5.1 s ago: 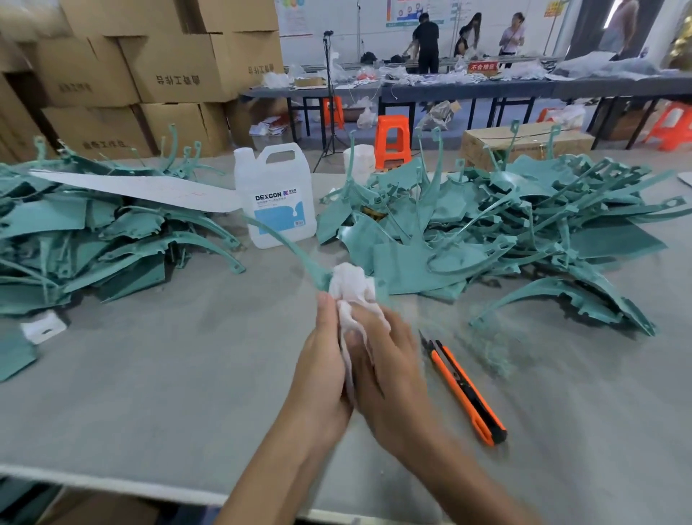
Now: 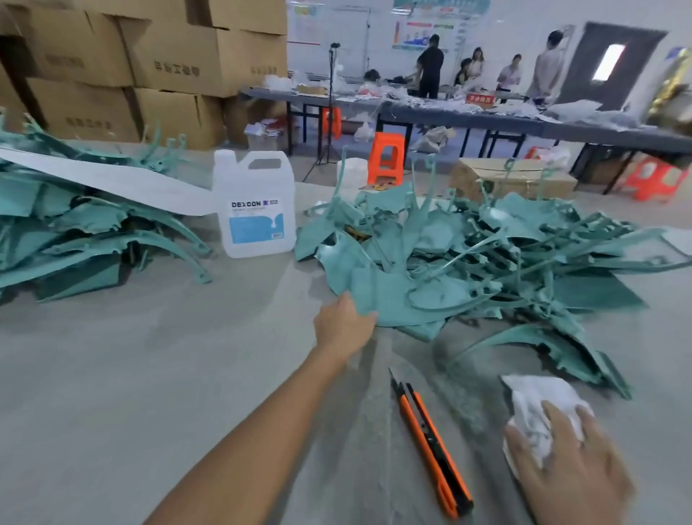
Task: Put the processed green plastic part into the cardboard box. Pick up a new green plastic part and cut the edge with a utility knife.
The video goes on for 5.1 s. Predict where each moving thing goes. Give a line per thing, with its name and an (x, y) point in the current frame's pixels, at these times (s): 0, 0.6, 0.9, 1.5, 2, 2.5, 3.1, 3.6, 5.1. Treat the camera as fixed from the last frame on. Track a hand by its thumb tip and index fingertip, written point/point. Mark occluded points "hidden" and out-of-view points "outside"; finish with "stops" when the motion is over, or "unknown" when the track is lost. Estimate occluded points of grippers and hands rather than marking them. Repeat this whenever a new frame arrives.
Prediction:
white cloth: hidden (552, 420) (563, 445) stops
orange utility knife: (432, 447) (432, 447) (432, 447) (452, 428) (422, 434) (420, 442) (422, 444) (422, 443) (405, 440)
green plastic part: hidden (327, 285) (265, 364) (275, 401) (368, 430) (370, 433) (365, 431) (366, 431) (367, 450)

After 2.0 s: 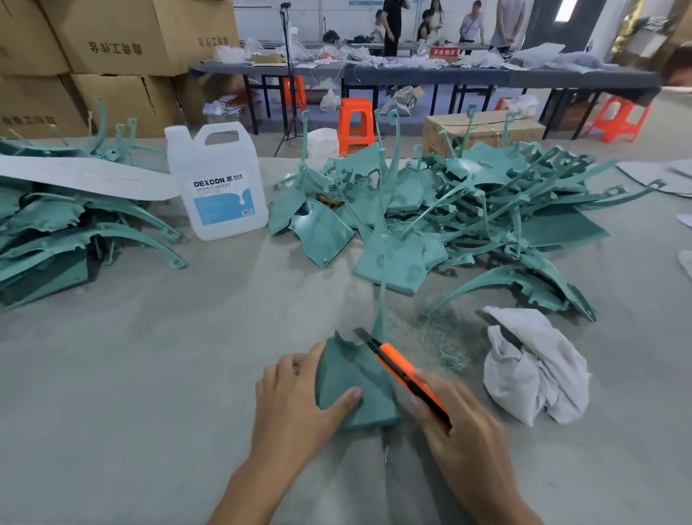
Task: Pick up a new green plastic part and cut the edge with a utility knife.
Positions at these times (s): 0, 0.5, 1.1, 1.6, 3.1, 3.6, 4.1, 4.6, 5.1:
orange utility knife: (405, 376) (404, 382) (405, 384) (405, 383) (389, 383) (368, 385) (376, 382) (384, 377) (422, 375)
green plastic part: (357, 381) (359, 384) (354, 383) (355, 382) (357, 399) (354, 400) (354, 400) (357, 397) (301, 403)
left hand: (355, 389)/(323, 338) (353, 388)/(327, 340) (352, 386)/(326, 339) (352, 385)/(325, 339) (357, 400)/(325, 392) (354, 397)/(309, 407) (356, 397)/(309, 408) (355, 397)/(309, 407) (284, 411)/(277, 364)
right hand: (414, 406)/(415, 377) (414, 406)/(412, 383) (414, 406)/(414, 385) (413, 407)/(413, 384) (390, 398)/(392, 377) (379, 404)/(374, 381) (384, 399)/(380, 377) (393, 398)/(389, 377) (427, 397)/(432, 362)

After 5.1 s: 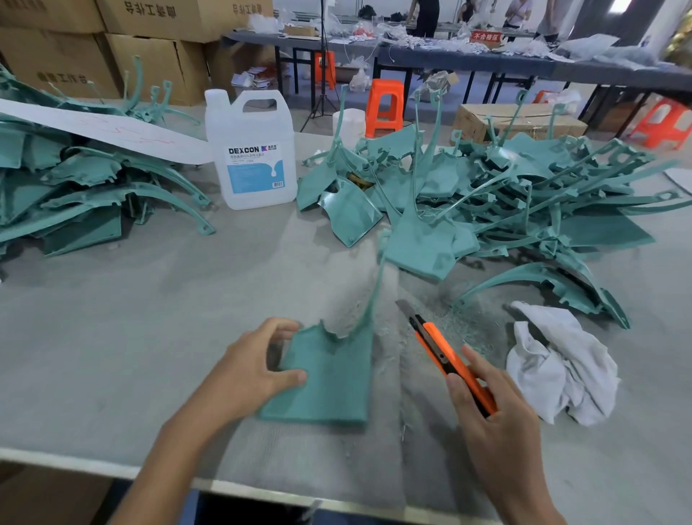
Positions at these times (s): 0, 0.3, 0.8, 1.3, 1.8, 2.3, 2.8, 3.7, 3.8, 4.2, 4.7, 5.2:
orange utility knife: (449, 360) (446, 363) (398, 365) (395, 359) (413, 286) (422, 285) (440, 278) (446, 305) (469, 319) (467, 358) (488, 363) (451, 356)
green plastic part: (322, 376) (333, 373) (331, 370) (332, 371) (335, 367) (334, 368) (335, 368) (334, 368) (323, 374) (297, 390) (285, 384) (210, 337)
left hand: (305, 381)/(301, 336) (375, 368)/(328, 309) (366, 379)/(317, 311) (366, 378)/(314, 308) (365, 376)/(314, 306) (366, 376)/(312, 302) (365, 377)/(311, 301) (362, 381)/(314, 307) (347, 389)/(313, 309) (334, 339)/(334, 327) (391, 274)/(391, 293) (365, 311)/(352, 312)
right hand: (450, 383)/(457, 350) (440, 394)/(452, 363) (403, 389)/(401, 356) (403, 375)/(395, 356) (420, 298)/(418, 287) (428, 293)/(432, 301) (446, 287)/(449, 285) (464, 329)/(463, 313) (482, 346)/(472, 331) (472, 400)/(476, 376) (490, 402)/(497, 383) (460, 380)/(456, 359)

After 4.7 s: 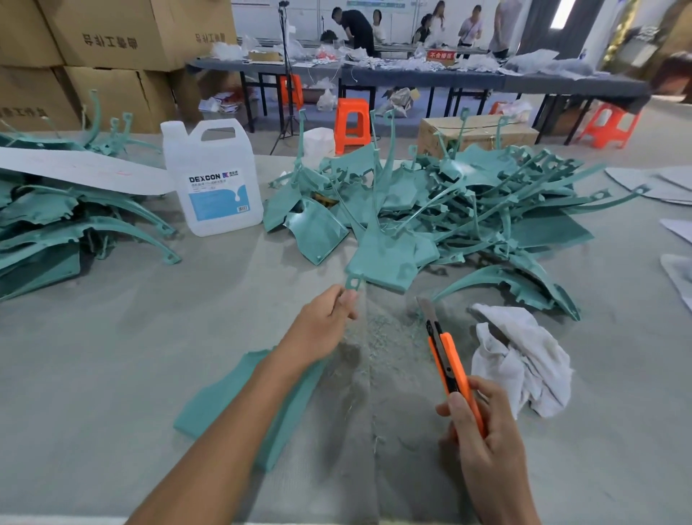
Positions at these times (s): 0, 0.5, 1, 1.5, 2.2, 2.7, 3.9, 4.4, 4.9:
orange utility knife: (450, 367) (416, 364) (392, 360) (393, 356) (392, 359) (404, 350) (421, 344) (428, 341) (376, 355)
green plastic part: (254, 409) (174, 369) (168, 367) (164, 368) (164, 368) (158, 362) (284, 353) (305, 317) (326, 301)
left hand: (353, 289)/(356, 307) (332, 327)/(320, 330) (332, 335)/(322, 329) (332, 337)/(315, 334) (330, 337)/(313, 335) (324, 326)/(308, 337) (280, 406)/(249, 342) (275, 344)/(281, 323) (298, 331)/(308, 301)
right hand: (453, 405)/(460, 385) (426, 386)/(421, 366) (399, 371)/(392, 349) (400, 366)/(394, 345) (399, 370)/(394, 342) (408, 364)/(406, 342) (427, 355)/(423, 335) (432, 353)/(430, 337) (387, 380)/(383, 355)

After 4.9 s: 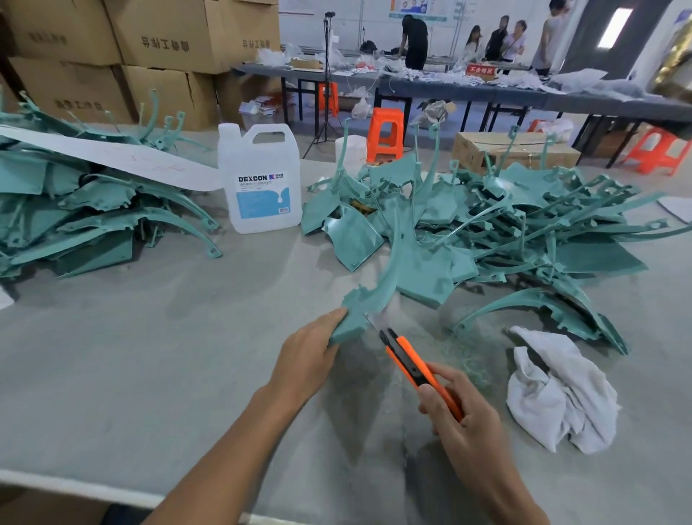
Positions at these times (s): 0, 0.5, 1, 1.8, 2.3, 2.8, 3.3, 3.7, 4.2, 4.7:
orange utility knife: (414, 368) (405, 356) (392, 358) (427, 289) (355, 335) (407, 300) (412, 312) (390, 316) (402, 295) (417, 296)
green plastic part: (362, 308) (359, 306) (341, 323) (338, 322) (323, 316) (326, 336) (311, 362) (287, 361) (284, 359) (290, 365)
left hand: (333, 335)/(344, 306) (333, 333)/(347, 308) (336, 333)/(327, 331) (327, 338)/(325, 360) (324, 330)/(307, 365) (321, 342)/(327, 363) (305, 363)/(316, 364) (272, 364)/(293, 364) (272, 362)/(290, 360) (282, 368)/(296, 367)
right hand: (424, 395)/(421, 368) (415, 385)/(409, 362) (407, 387)/(399, 357) (438, 308)/(433, 284) (369, 365)/(362, 323) (415, 316)/(406, 291) (422, 319)/(411, 301) (404, 326)/(394, 303) (407, 299)/(395, 301) (426, 296)/(423, 297)

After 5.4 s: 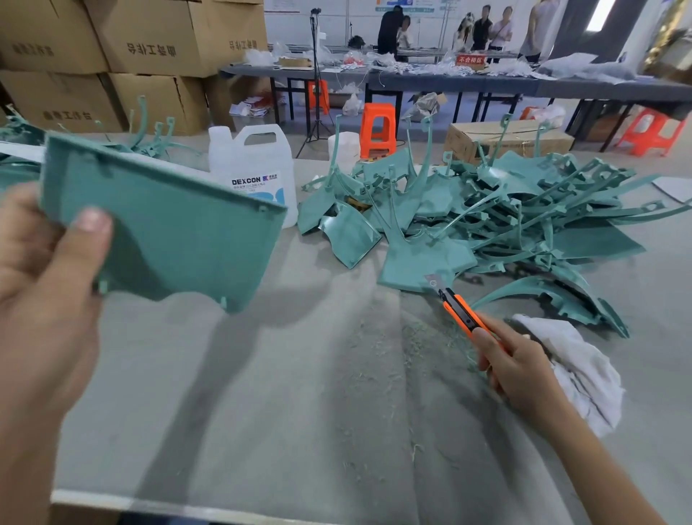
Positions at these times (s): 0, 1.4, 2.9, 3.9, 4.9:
white cloth: (577, 370) (577, 370) (577, 370) (577, 370) (543, 334)
orange utility knife: (462, 314) (376, 366) (378, 343) (415, 297) (448, 369)
green plastic part: (168, 229) (356, 324) (341, 350) (345, 327) (337, 304)
left hand: (98, 221)/(100, 220) (351, 277)/(336, 331) (354, 281)/(349, 337) (344, 346)/(326, 363) (347, 333)/(344, 302)
right hand: (478, 327)/(466, 311) (370, 361)/(357, 339) (370, 338)/(374, 295) (418, 312)/(416, 278) (527, 327)/(530, 337)

